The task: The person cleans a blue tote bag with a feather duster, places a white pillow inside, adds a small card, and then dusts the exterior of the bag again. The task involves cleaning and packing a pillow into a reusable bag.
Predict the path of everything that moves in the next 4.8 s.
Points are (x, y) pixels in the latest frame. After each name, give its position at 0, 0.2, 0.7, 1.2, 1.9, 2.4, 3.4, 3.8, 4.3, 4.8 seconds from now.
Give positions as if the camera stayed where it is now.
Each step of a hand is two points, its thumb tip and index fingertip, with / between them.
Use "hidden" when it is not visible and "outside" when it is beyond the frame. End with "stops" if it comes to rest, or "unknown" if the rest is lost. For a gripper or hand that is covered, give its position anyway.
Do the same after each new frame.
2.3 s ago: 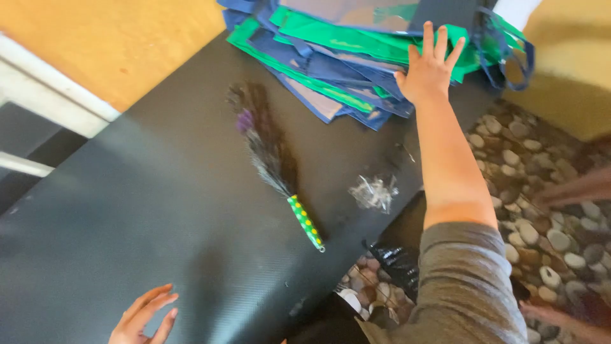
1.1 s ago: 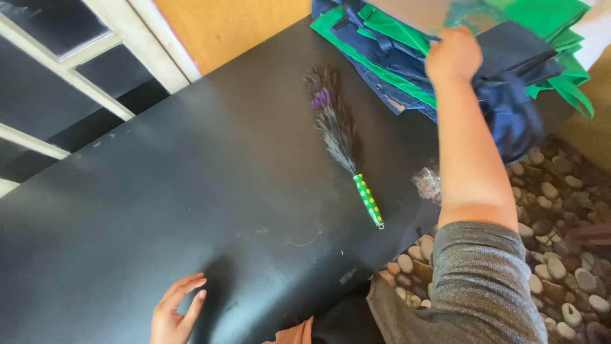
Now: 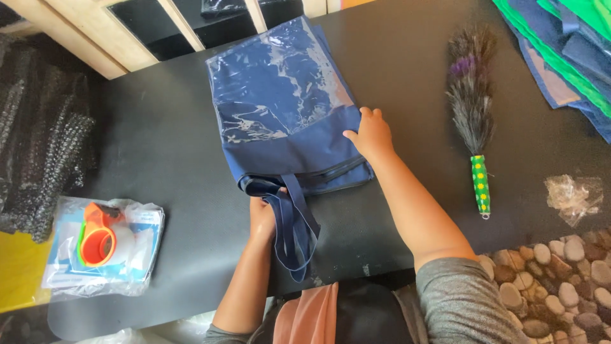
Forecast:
blue tote bag with clear window: (284, 113) (282, 112) (298, 119) (319, 138) (324, 135) (307, 130) (307, 126) (304, 129) (310, 130) (312, 130)
left hand: (287, 189)/(283, 181) (286, 190)/(280, 184) (236, 176)/(238, 168) (285, 252)/(269, 218) (191, 177)/(208, 161) (187, 179)/(167, 173) (233, 212)/(226, 216) (285, 234)/(278, 221) (257, 243)/(245, 207) (306, 252)/(298, 218)
right hand: (346, 134)/(363, 113) (346, 128)/(357, 110) (407, 94)/(405, 82) (475, 155)/(469, 142) (423, 159)/(452, 137) (413, 150)/(446, 130) (419, 150)/(444, 132) (421, 149)/(441, 134) stops

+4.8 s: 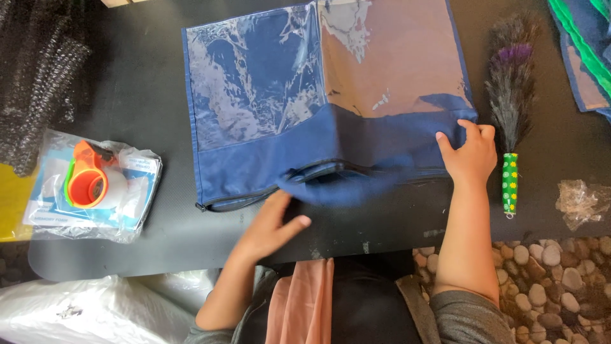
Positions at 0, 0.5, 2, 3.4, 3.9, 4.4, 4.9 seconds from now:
feather duster with green dotted handle: (511, 113) (511, 113) (278, 151) (272, 117) (333, 119) (363, 56) (388, 36)
left hand: (309, 221)/(303, 186) (285, 235)/(297, 204) (199, 197)/(200, 206) (198, 189)/(202, 196) (202, 171)/(202, 164) (235, 103)/(217, 87) (237, 110)/(212, 95)
right hand: (440, 136)/(461, 124) (442, 136)/(461, 124) (349, 134)/(339, 128) (344, 104)/(340, 98) (403, 97)/(392, 99) (427, 85)/(419, 78) (440, 72)/(434, 69)

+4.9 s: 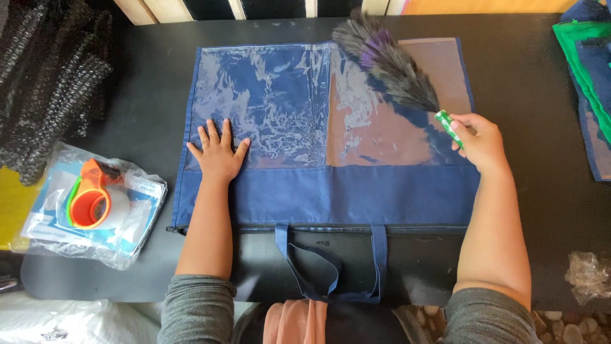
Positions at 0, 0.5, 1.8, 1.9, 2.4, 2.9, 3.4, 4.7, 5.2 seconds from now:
blue tote bag with clear window: (327, 134) (327, 134) (327, 134) (327, 134) (327, 134) (327, 134) (327, 139) (297, 84) (319, 110)
feather duster with green dotted handle: (406, 84) (378, 126) (444, 127) (483, 99) (412, 173) (536, 94) (550, 101) stops
left hand: (248, 139)/(225, 120) (247, 139)/(224, 120) (245, 139)/(224, 120) (246, 139)/(224, 120) (246, 139)/(225, 120) (282, 152)/(269, 124) (421, 262)/(425, 194) (236, 151)/(244, 163) (288, 211)/(296, 203)
right hand: (454, 124)/(449, 119) (447, 144)/(440, 140) (511, 157)/(504, 153) (530, 145)/(527, 142) (485, 173)/(477, 174) (533, 139)/(542, 138) (461, 158)/(461, 160) (371, 178)/(383, 182) (537, 127)/(567, 115)

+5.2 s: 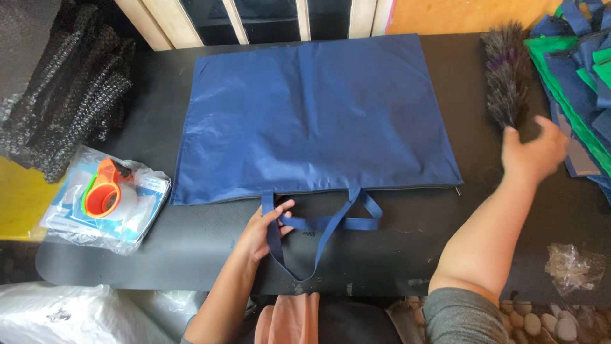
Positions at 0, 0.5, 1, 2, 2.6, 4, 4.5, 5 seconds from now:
blue tote bag with clear window: (313, 119) (308, 133) (298, 130) stops
feather duster with green dotted handle: (508, 96) (484, 81) (266, 168) (282, 86) (295, 78) (341, 97) (362, 96) (407, 140)
left hand: (282, 208)/(291, 202) (259, 237)/(245, 234) (306, 224)/(304, 191) (301, 216)/(307, 198) (300, 215)/(306, 199) (345, 206)/(357, 193) (342, 204)/(355, 196) (341, 208)/(355, 197)
right hand: (513, 129)/(538, 117) (491, 122)/(488, 125) (332, 138)/(327, 135) (339, 102)/(338, 101) (347, 99)/(348, 96) (411, 130)/(406, 120) (415, 126)/(418, 117) (483, 160)/(475, 153)

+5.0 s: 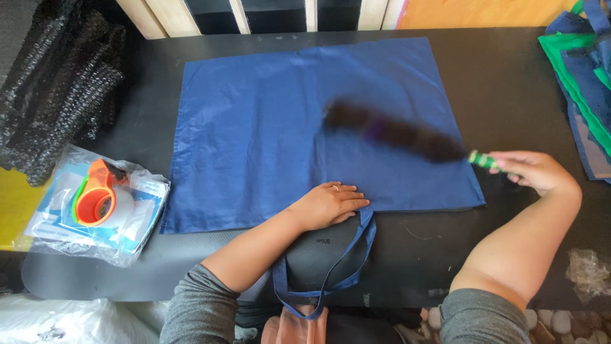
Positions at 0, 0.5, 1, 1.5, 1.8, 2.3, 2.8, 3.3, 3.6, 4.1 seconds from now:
blue tote bag with clear window: (315, 134) (315, 134) (315, 134) (315, 134) (315, 134) (319, 142) (302, 141) (307, 82) (313, 88) (300, 104)
feather duster with green dotted handle: (420, 141) (400, 145) (458, 85) (445, 100) (486, 88) (500, 100) stops
left hand: (354, 214)/(367, 202) (353, 214)/(366, 201) (352, 214)/(364, 201) (352, 214)/(363, 201) (350, 205)/(360, 196) (386, 241)/(375, 160) (345, 99)/(338, 95) (209, 143)/(227, 115) (231, 153)/(242, 149) (209, 148)/(209, 156)
right hand: (498, 163)/(489, 154) (483, 159)/(468, 153) (506, 130)/(502, 125) (502, 139)/(499, 134) (526, 133)/(535, 128) (434, 134)/(430, 122) (339, 242)/(316, 219) (374, 155)/(396, 152) (363, 198)/(359, 172) (410, 140)/(416, 112)

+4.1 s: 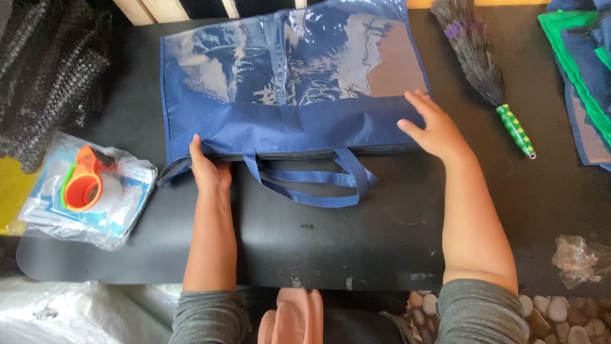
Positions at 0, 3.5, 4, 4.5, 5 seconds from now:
blue tote bag with clear window: (288, 86) (304, 165) stops
white pillow in plastic wrap: (62, 313) outside outside (301, 86) (312, 87)
right hand: (399, 122)/(406, 93) (144, 329)/(148, 317) (188, 224)/(182, 203) (483, 108)/(479, 101) (490, 106)/(498, 97)

